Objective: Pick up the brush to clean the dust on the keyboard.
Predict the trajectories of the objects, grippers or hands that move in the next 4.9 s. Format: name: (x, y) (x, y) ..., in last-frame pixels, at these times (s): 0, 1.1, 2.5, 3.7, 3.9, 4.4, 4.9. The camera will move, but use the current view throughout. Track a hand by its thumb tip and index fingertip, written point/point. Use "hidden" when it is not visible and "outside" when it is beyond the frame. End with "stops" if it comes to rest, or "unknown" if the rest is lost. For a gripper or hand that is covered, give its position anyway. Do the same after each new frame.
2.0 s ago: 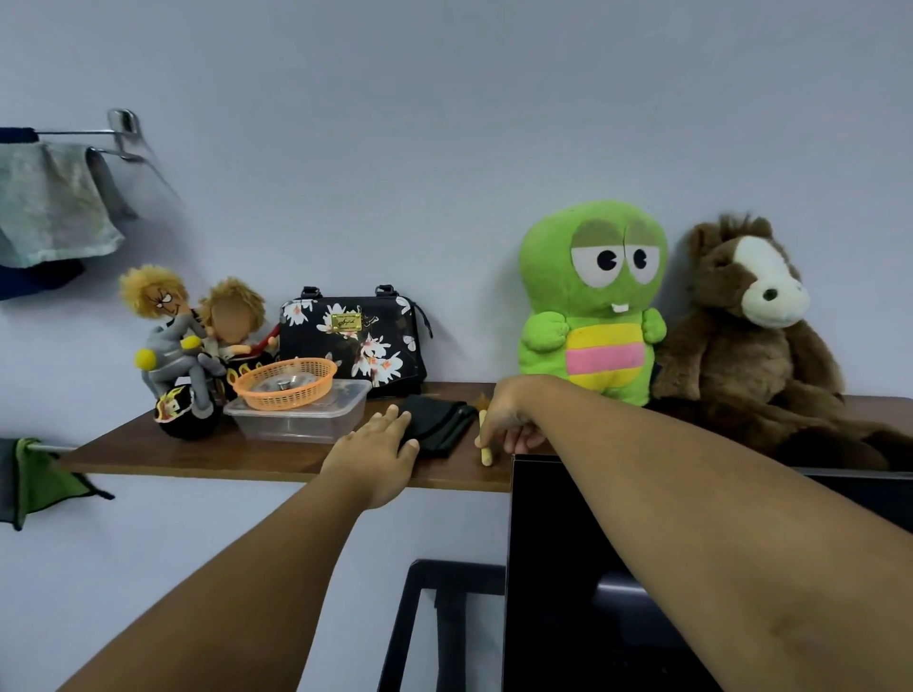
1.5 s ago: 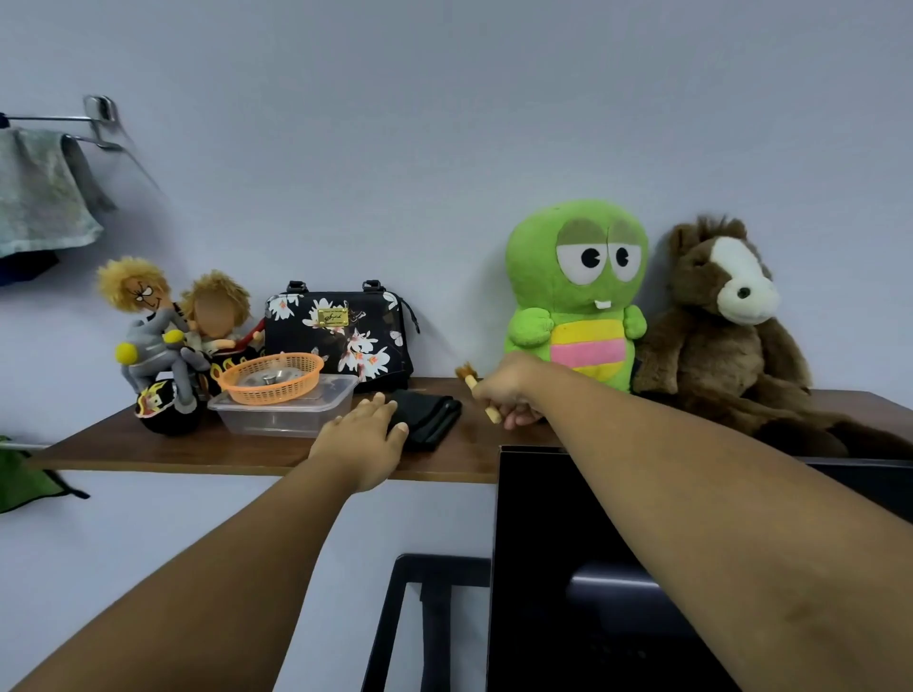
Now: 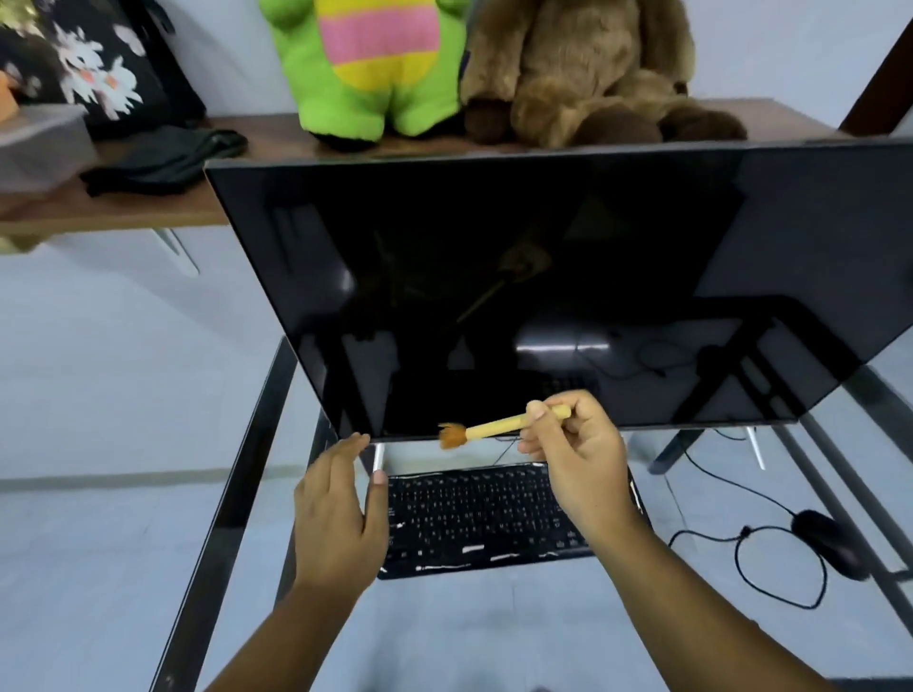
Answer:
small brush with yellow wooden handle: (505, 425) (445, 491) (445, 500) (537, 495) (535, 502) (568, 491) (607, 504)
left hand: (376, 470)/(369, 438) (388, 550)/(366, 507) (399, 589)/(396, 535) (462, 569)/(435, 519) (476, 562)/(446, 511) (511, 562)/(477, 503) (539, 559)/(501, 499)
right hand: (534, 407)/(535, 417) (449, 482)/(458, 489) (445, 507)/(444, 501) (536, 499)/(540, 499) (536, 510)/(537, 507) (569, 497)/(567, 494) (609, 510)/(607, 507)

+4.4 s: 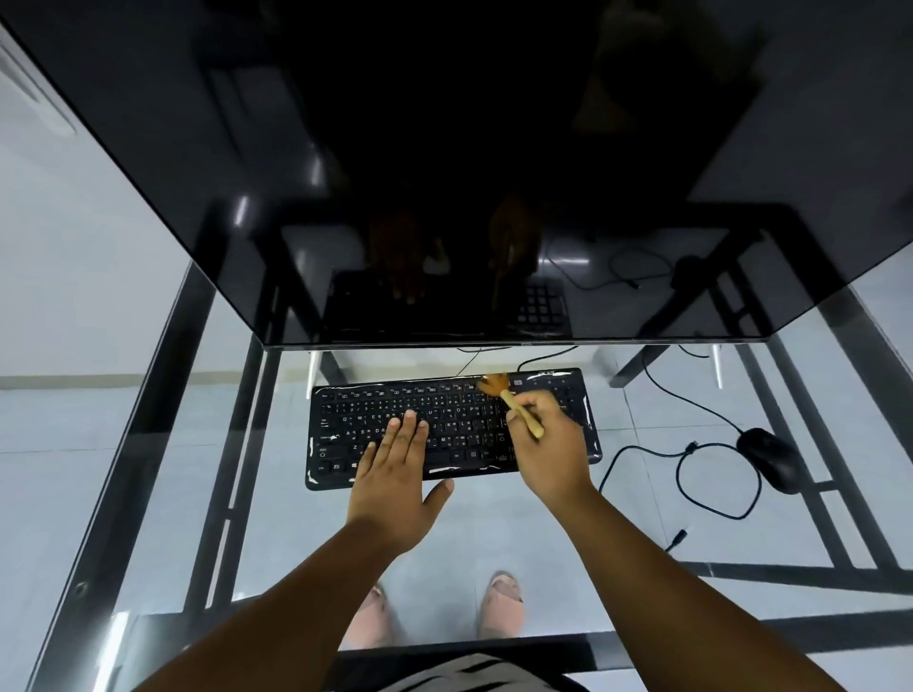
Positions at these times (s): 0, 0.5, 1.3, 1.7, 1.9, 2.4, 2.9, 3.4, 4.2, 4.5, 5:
small brush with yellow wooden handle: (515, 405) (555, 419) (601, 404) (573, 416) (582, 420) (541, 404) (346, 431) (359, 429) (407, 429) (425, 427) (458, 430)
left hand: (448, 476)/(419, 415) (477, 473)/(445, 412) (489, 474)/(454, 414) (488, 474)/(455, 416) (488, 474)/(454, 415) (418, 473)/(383, 415) (337, 508)/(276, 437) (336, 508)/(279, 438) (341, 516)/(327, 449) (348, 511)/(331, 450) (386, 499)/(365, 436)
right hand: (516, 412)/(515, 408) (557, 425)/(555, 423) (595, 412)/(593, 402) (576, 425)/(572, 412) (578, 432)/(578, 423) (533, 409)/(536, 399) (352, 440)/(350, 431) (363, 442)/(360, 426) (406, 444)/(407, 434) (425, 443)/(426, 429) (463, 446)/(460, 433)

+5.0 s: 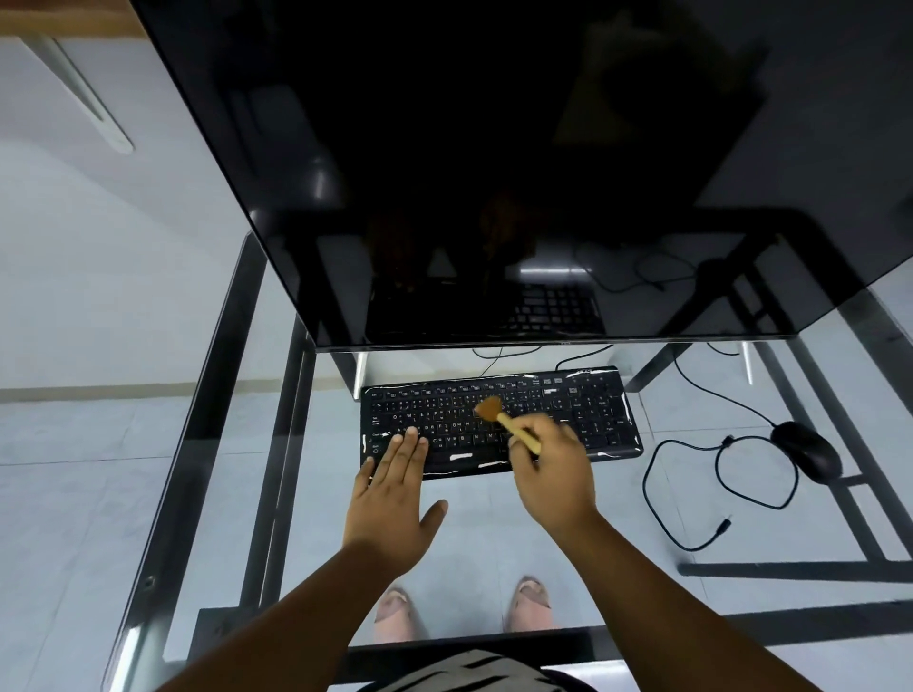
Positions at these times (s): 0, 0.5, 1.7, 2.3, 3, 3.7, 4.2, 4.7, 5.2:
small brush with yellow wooden handle: (509, 424) (507, 418) (612, 416) (631, 422) (535, 415) (429, 445) (427, 446) (410, 465) (427, 461)
left hand: (442, 490)/(418, 432) (459, 490)/(427, 434) (526, 472)/(495, 412) (537, 473)/(502, 415) (450, 473)/(407, 415) (391, 514)/(334, 445) stops
right hand: (515, 439)/(512, 426) (515, 436)/(508, 422) (618, 431)/(612, 420) (639, 435)/(634, 427) (536, 430)/(527, 410) (431, 449)/(438, 454) (427, 449)/(435, 454) (415, 468)/(423, 471) (431, 464)/(437, 466)

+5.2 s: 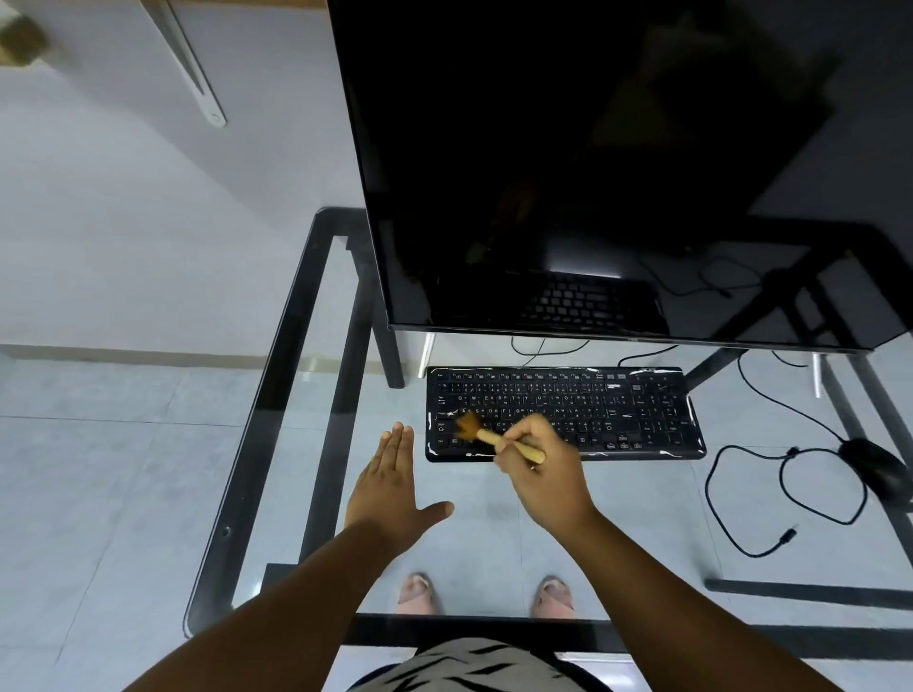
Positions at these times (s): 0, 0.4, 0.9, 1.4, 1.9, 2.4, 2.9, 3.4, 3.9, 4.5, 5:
small brush with yellow wooden handle: (499, 441) (528, 445) (576, 436) (619, 436) (651, 438) (688, 431) (700, 441) (732, 449) (746, 436) (808, 434) (622, 456)
left hand: (453, 494)/(402, 419) (458, 477)/(411, 412) (501, 476)/(467, 407) (533, 475)/(503, 406) (540, 472)/(510, 404) (564, 466)/(535, 400) (587, 465)/(557, 400) (607, 465)/(577, 401) (618, 465)/(589, 399) (623, 458)/(585, 401) (511, 434)/(490, 396)
right hand: (503, 444)/(510, 447) (528, 449)/(536, 454) (570, 442)/(579, 447) (606, 444)/(615, 449) (633, 448)/(644, 454) (671, 440)/(680, 444) (686, 449)/(684, 447) (719, 459)/(716, 456) (726, 445)/(723, 443) (802, 444)/(767, 444) (639, 473)/(625, 451)

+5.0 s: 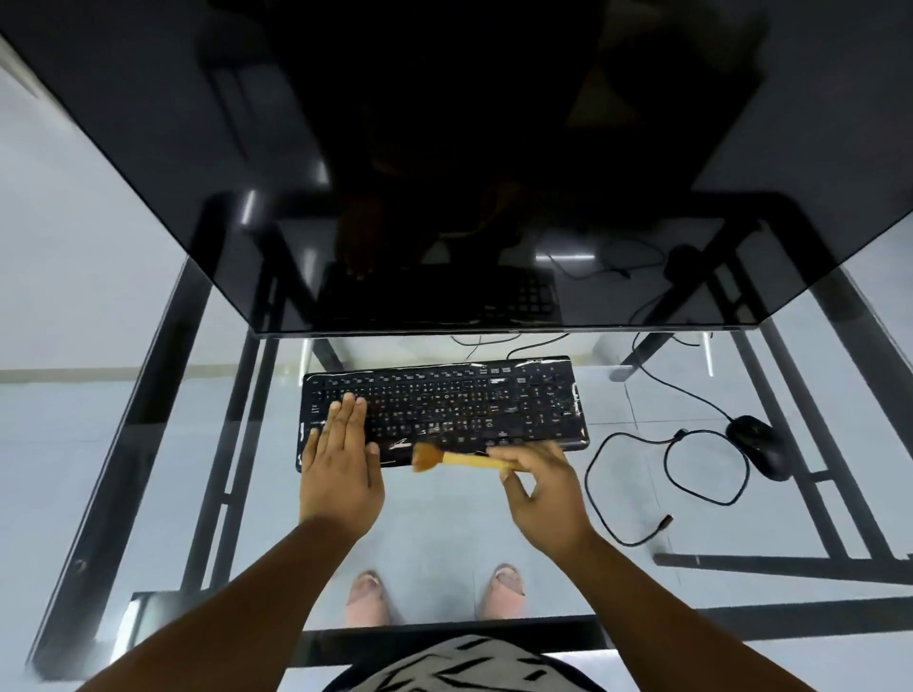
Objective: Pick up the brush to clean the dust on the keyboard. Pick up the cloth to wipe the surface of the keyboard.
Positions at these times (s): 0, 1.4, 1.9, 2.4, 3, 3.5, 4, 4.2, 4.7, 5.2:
small brush with yellow wooden handle: (468, 459) (395, 507) stops
dark grey folded cloth: hidden outside outside outside outside outside outside outside outside (217, 75)
left hand: (368, 442)/(358, 401) (123, 304)/(92, 252) outside outside outside outside outside outside outside (79, 205)/(63, 128)
right hand: (506, 471)/(488, 450) (245, 302)/(243, 268) outside outside outside outside outside outside outside (302, 178)/(230, 58)

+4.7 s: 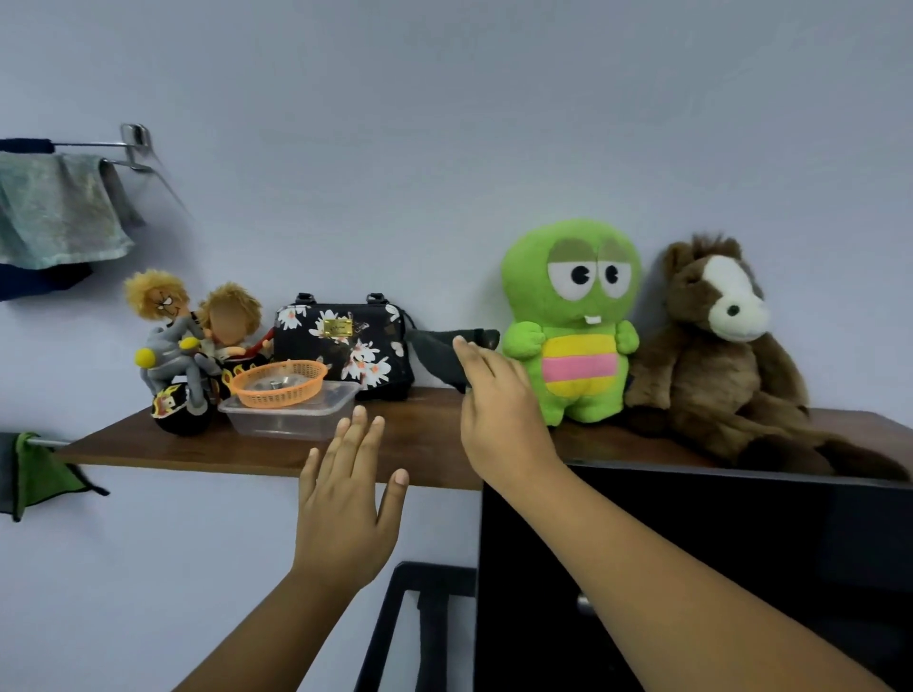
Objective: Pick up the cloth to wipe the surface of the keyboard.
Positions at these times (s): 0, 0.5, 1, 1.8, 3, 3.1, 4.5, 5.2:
dark grey folded cloth: (449, 354) (657, 579) outside outside outside outside outside outside
left hand: (397, 467)/(380, 417) (542, 644)/(520, 580) outside outside outside outside outside outside
right hand: (477, 392)/(462, 337) (707, 650)/(680, 579) outside outside outside outside outside outside

